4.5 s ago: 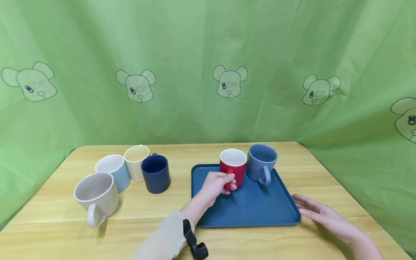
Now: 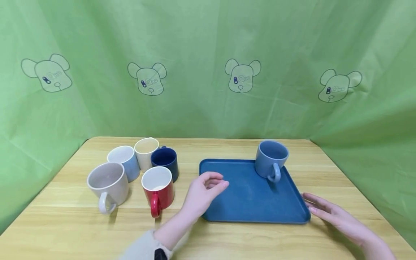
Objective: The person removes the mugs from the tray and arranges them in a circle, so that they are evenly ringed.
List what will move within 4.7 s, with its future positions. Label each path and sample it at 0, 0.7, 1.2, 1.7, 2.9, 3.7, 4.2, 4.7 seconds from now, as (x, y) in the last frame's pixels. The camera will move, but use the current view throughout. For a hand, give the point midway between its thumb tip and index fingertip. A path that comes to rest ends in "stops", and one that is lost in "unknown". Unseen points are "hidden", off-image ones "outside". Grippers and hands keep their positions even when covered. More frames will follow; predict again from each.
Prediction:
large gray-blue mug: (271, 159) (271, 159) (271, 159) (271, 159) (265, 171) (232, 160) (187, 161) (141, 167)
left hand: (235, 178) (272, 171) (286, 171) (291, 175) (273, 178) (237, 175) (189, 181) (142, 194)

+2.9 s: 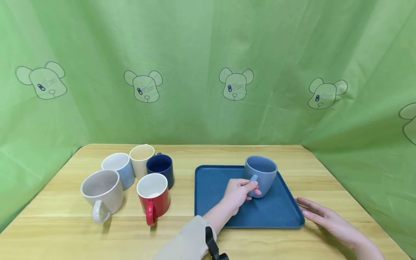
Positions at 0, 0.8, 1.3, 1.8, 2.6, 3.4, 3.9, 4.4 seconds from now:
large gray-blue mug: (260, 176) (227, 164) (183, 165) (137, 173) (115, 200) (120, 211) (121, 209) hidden
left hand: (268, 182) (233, 180) (186, 186) (139, 200) (114, 227) (120, 236) (119, 232) unknown

